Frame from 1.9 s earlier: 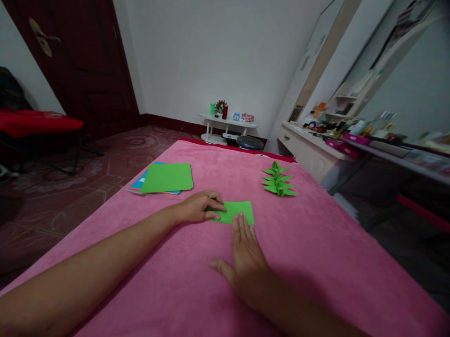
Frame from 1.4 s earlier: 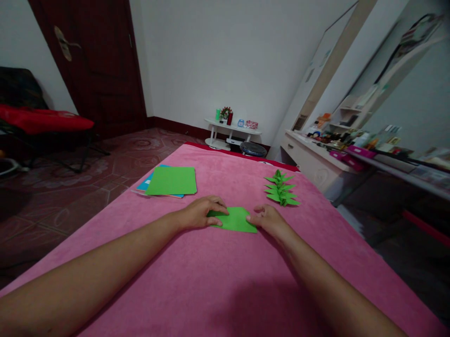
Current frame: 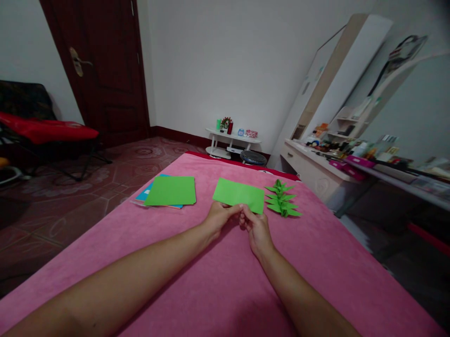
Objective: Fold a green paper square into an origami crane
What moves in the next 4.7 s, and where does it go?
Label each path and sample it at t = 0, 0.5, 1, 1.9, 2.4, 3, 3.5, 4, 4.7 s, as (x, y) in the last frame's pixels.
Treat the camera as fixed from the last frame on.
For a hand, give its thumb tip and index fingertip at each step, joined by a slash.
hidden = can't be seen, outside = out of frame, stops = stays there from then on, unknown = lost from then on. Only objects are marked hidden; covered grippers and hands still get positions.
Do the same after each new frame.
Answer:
folded green paper sheet: (238, 196) (247, 195) (249, 196) (230, 186) (260, 195) (242, 209) (239, 212) (235, 211) (232, 207)
left hand: (247, 205)/(242, 212) (234, 197)/(230, 204) (234, 196)/(237, 206) (230, 195)/(228, 202) (231, 195)/(231, 203) (232, 210)/(242, 209) (227, 214)/(239, 216) (231, 215)/(222, 219) (232, 209)/(224, 208)
right hand: (244, 206)/(242, 214) (251, 205)/(252, 211) (256, 204)/(257, 209) (266, 201)/(265, 206) (258, 202)/(262, 208) (255, 205)/(253, 201) (250, 218)/(241, 214) (242, 215)/(245, 224) (237, 209)/(245, 208)

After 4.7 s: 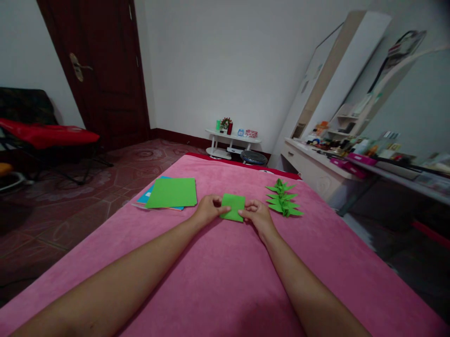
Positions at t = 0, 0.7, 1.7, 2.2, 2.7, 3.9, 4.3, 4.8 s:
folded green paper sheet: (233, 208) (234, 206) (234, 210) (233, 213) (234, 212) (234, 212) (235, 218) (233, 221)
left hand: (233, 210)/(225, 209) (231, 201)/(232, 203) (231, 201)/(229, 205) (231, 202)/(230, 204) (232, 203)/(230, 204) (231, 201)/(226, 198) (229, 208)/(230, 206) (225, 214)/(232, 214)
right hand: (238, 210)/(246, 208) (245, 205)/(248, 200) (245, 205)/(248, 209) (244, 206)/(248, 210) (245, 205)/(248, 203) (247, 205)/(247, 207) (244, 210)/(245, 212) (242, 216)/(241, 217)

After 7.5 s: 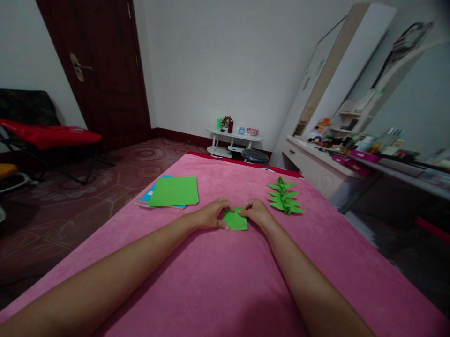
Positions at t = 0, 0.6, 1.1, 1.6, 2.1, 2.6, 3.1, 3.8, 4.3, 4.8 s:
folded green paper sheet: (236, 220) (243, 203) (237, 192) (234, 189) (234, 191) (233, 192) (235, 194) (239, 197) (240, 198) (243, 200)
left hand: (230, 231)/(235, 210) (242, 205)/(237, 210) (237, 201)/(233, 206) (237, 200)/(236, 204) (236, 202)/(235, 206) (237, 204)/(234, 202) (237, 205)/(235, 206) (237, 203)/(234, 209) (239, 205)/(236, 211) (242, 208)/(239, 214)

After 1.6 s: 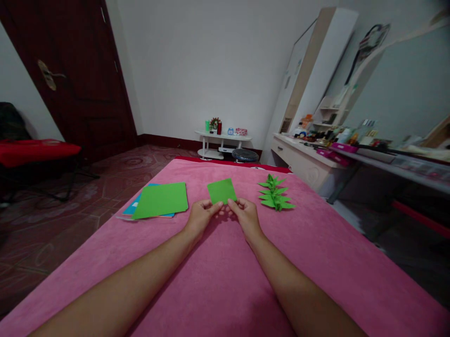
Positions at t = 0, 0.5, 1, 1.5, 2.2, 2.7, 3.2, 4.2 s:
folded green paper sheet: (222, 192) (222, 193) (222, 195) (224, 197) (228, 200) (229, 200) (232, 202) (219, 223)
left hand: (226, 203)/(226, 207) (225, 205)/(225, 208) (226, 207)/(224, 204) (227, 208)/(225, 209) (226, 205)/(224, 212) (228, 208)/(226, 214) (231, 210)/(229, 217) (222, 200)/(220, 204)
right hand: (229, 200)/(228, 207) (231, 200)/(228, 207) (228, 205)/(229, 213) (234, 200)/(234, 195) (241, 196)/(237, 196) (243, 195)/(239, 198) (243, 196)/(241, 200) (223, 206)/(228, 214)

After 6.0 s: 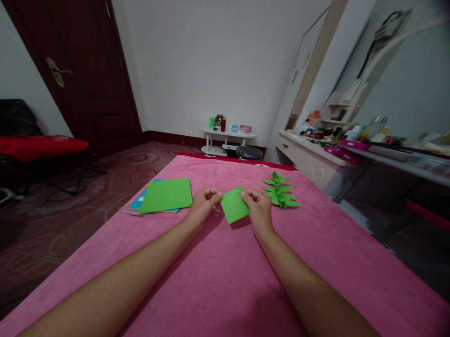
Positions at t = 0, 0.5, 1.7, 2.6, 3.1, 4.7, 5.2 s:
folded green paper sheet: (235, 205) (227, 220) (216, 202) (224, 223) (236, 213) (227, 198) (233, 192)
left hand: (225, 193)/(222, 197) (230, 197)/(229, 200) (216, 183)/(213, 189) (222, 207)/(225, 209) (210, 197)/(212, 200) (223, 185)/(224, 197) (229, 197)/(224, 203)
right hand: (242, 193)/(239, 196) (231, 200)/(231, 208) (232, 194)/(232, 198) (236, 208)/(232, 210) (247, 200)/(248, 203) (239, 192)/(244, 200) (244, 188)/(245, 197)

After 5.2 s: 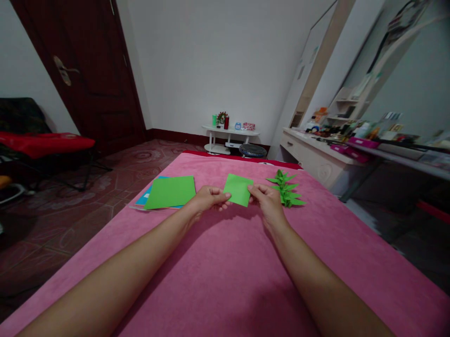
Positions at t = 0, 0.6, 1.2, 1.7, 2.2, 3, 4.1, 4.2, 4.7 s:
folded green paper sheet: (238, 190) (236, 187) (234, 188) (238, 187) (238, 186) (240, 186) (232, 191) (231, 193) (224, 213)
left hand: (234, 195)/(229, 201) (234, 193)/(229, 199) (225, 183)/(221, 189) (232, 192)/(227, 193) (234, 191)/(229, 204) (228, 186)/(236, 194) (230, 194)/(225, 194) (226, 190)/(223, 193) (210, 210)/(211, 209)
right hand: (249, 185)/(250, 195) (242, 190)/(245, 203) (243, 193)/(245, 202) (244, 191)/(245, 197) (242, 192)/(245, 199) (244, 191)/(245, 197) (242, 194)/(245, 185) (242, 197)/(245, 186) (234, 214)/(231, 211)

